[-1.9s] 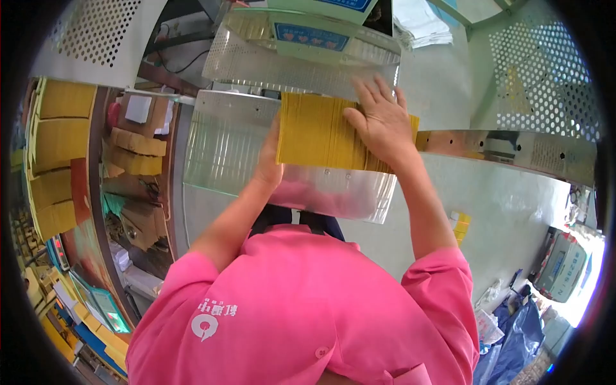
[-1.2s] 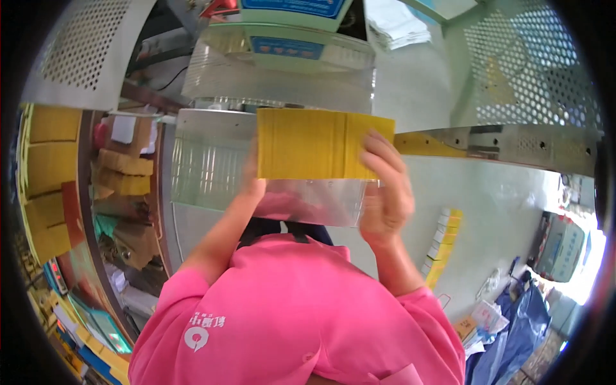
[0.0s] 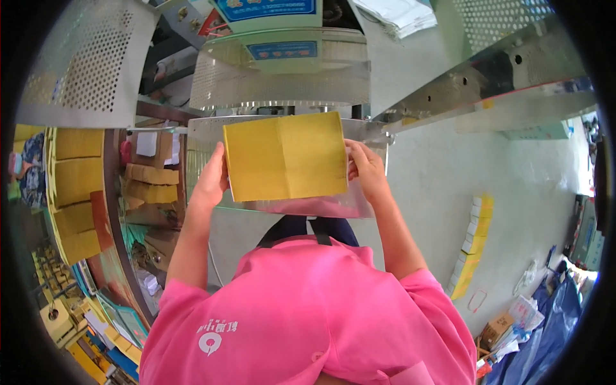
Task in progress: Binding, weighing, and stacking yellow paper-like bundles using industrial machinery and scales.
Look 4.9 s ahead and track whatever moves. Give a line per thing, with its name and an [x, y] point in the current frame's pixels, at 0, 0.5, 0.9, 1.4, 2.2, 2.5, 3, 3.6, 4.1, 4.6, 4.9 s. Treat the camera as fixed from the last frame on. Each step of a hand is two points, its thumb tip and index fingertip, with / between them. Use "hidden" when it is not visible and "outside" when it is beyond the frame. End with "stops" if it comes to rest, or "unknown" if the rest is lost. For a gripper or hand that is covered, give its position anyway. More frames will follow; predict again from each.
yellow paper stack: [286, 157] [293, 155] [296, 154] [304, 118] [302, 110] [305, 111] [312, 103] [320, 100] [299, 136] [292, 173] [295, 176]
left hand: [222, 143]/[243, 145] [227, 150]/[247, 146] [229, 148]/[251, 143] [240, 110]/[257, 99] [243, 104]/[254, 86] [252, 106]/[259, 91] [261, 98]/[272, 93] [272, 91]/[285, 90] [250, 140]/[257, 133] [242, 174]/[239, 167] [241, 176]/[240, 174]
right hand: [352, 149]/[343, 146] [350, 151]/[345, 141] [353, 148]/[347, 138] [361, 118]/[350, 107] [361, 111]/[352, 99] [358, 110]/[347, 97] [367, 107]/[355, 101] [368, 109]/[355, 104] [348, 137]/[336, 129] [349, 177]/[348, 169] [349, 178]/[347, 173]

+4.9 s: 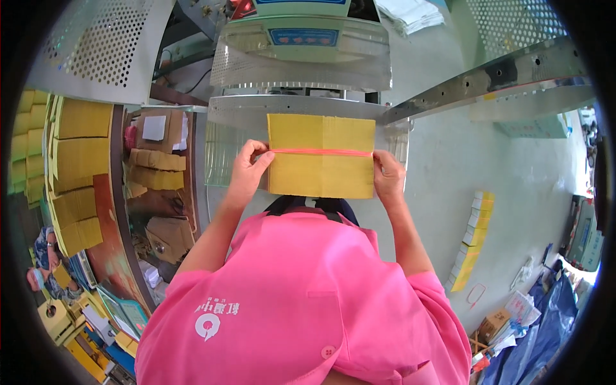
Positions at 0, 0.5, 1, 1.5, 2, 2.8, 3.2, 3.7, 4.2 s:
yellow paper stack: [321, 156] [314, 164] [421, 276] [470, 270] [517, 232] [519, 193] [493, 178] [489, 184] [489, 184]
left hand: [269, 153]/[267, 152] [271, 142]/[283, 143] [433, 242]/[429, 245] [486, 245]/[481, 247] [531, 217]/[525, 219] [529, 193]/[521, 190] [497, 186]/[492, 179] [496, 192]/[492, 185] [512, 170]/[510, 166]
right hand: [374, 159]/[372, 154] [362, 164]/[361, 156] [426, 287]/[427, 278] [466, 283]/[465, 276] [505, 248]/[504, 240] [507, 201]/[505, 197] [483, 180]/[482, 177] [471, 179]/[467, 175] [490, 196]/[486, 197]

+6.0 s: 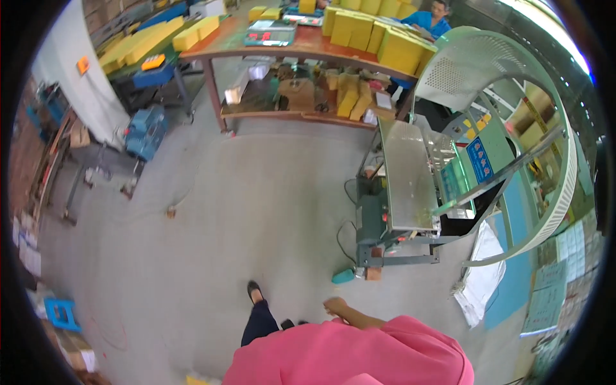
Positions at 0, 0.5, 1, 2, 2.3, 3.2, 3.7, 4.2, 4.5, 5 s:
left hand: [210, 362]/[208, 360] [185, 201]/[187, 205] [249, 81]/[247, 80] [258, 41]/[251, 37] [260, 38]/[251, 35] [252, 33]/[251, 34] [256, 33]/[254, 34] [256, 32]/[254, 33] [256, 33]/[254, 34] [249, 31]/[249, 33]
right hand: [320, 309]/[321, 310] [314, 265]/[317, 268] [330, 162]/[327, 166] [272, 42]/[266, 43] [275, 37]/[270, 39] [266, 33]/[266, 34] [260, 34]/[258, 32] [261, 34]/[259, 34] [261, 35]/[259, 35] [260, 28]/[258, 31]

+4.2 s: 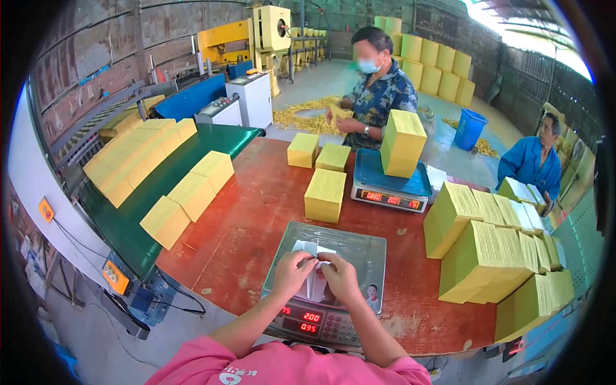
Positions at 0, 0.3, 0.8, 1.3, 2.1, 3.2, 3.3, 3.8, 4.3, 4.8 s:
white paper sheet: [312, 269] [312, 269] [300, 269] [308, 252] [299, 268] [323, 266] [325, 265] [351, 285] [490, 246] [467, 235]
white paper sheet: hidden hidden hidden [321, 253] [328, 260] [333, 271] [335, 270] [388, 291] [446, 326] [445, 331]
left hand: [315, 262]/[311, 259] [314, 262]/[310, 260] [297, 261]/[297, 264] [311, 269]/[310, 257] [293, 271]/[282, 240] [330, 278]/[329, 272] [330, 278]/[329, 273] [343, 285]/[352, 270] [482, 234]/[482, 229] [461, 225]/[462, 220]
right hand: [325, 267]/[321, 257] [327, 268]/[322, 258] [325, 264]/[319, 258] [318, 266]/[318, 254] [341, 279]/[344, 280] [339, 286]/[340, 282] [338, 286]/[339, 282] [404, 301]/[406, 299] [463, 327]/[465, 326] [459, 328]/[461, 324]

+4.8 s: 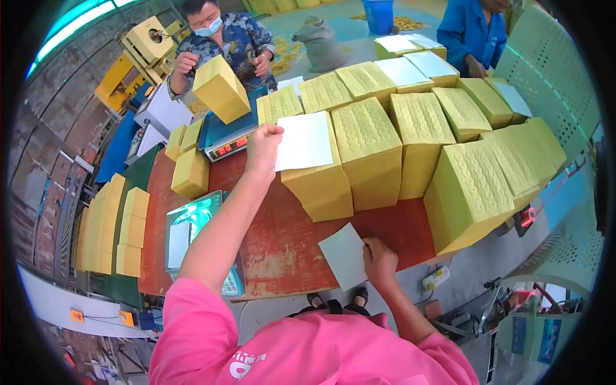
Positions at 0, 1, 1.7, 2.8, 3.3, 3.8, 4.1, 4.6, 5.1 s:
yellow paper stack: [316, 178] [318, 179] [307, 281] [290, 280] [291, 247] [305, 250] [302, 253] [299, 251] [293, 263]
white paper sheet: [303, 141] [315, 148] [289, 278] [285, 286] [283, 246] [304, 246] [305, 267] [295, 243] [289, 248]
white paper sheet: [345, 256] [343, 259] [358, 320] [349, 288] [361, 274] [206, 201] [207, 223] [214, 175] [358, 289]
left hand: [282, 137]/[282, 130] [314, 127]/[314, 121] [298, 253]/[311, 241] [292, 263]/[301, 252] [277, 227]/[269, 212] [294, 227]/[292, 217] [296, 222]/[291, 210] [280, 220]/[277, 209] [286, 222]/[286, 207]
right hand: [367, 247]/[367, 241] [364, 251]/[364, 243] [363, 306]/[360, 307] [347, 296]/[345, 289] [343, 244]/[339, 241] [213, 182]/[219, 178] [203, 207]/[208, 205] [208, 138]/[221, 134] [360, 295]/[354, 286]

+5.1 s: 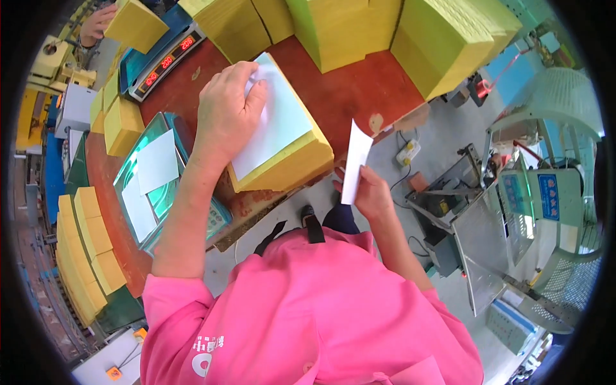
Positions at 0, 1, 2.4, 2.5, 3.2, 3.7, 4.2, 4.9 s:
yellow paper stack: [281, 140] [457, 229] [484, 260] [486, 261] [486, 261] [488, 262] [502, 260] [504, 257]
white paper sheet: [271, 117] hidden hidden hidden hidden hidden [509, 233] hidden
white paper sheet: [356, 162] [472, 265] [487, 281] [490, 283] [493, 286] [493, 286] [512, 273] hidden
left hand: [258, 84]/[252, 69] [449, 196]/[457, 193] [486, 233]/[482, 228] [485, 233]/[481, 228] [481, 229]/[473, 227] [485, 233]/[477, 229] [497, 256]/[492, 245] [490, 261]/[496, 249]
right hand: [361, 166]/[350, 160] [484, 273]/[484, 261] [491, 277]/[494, 272] [495, 278]/[498, 273] [501, 282]/[494, 274] [501, 282]/[494, 273] [506, 279]/[507, 274] [521, 297]/[531, 291]

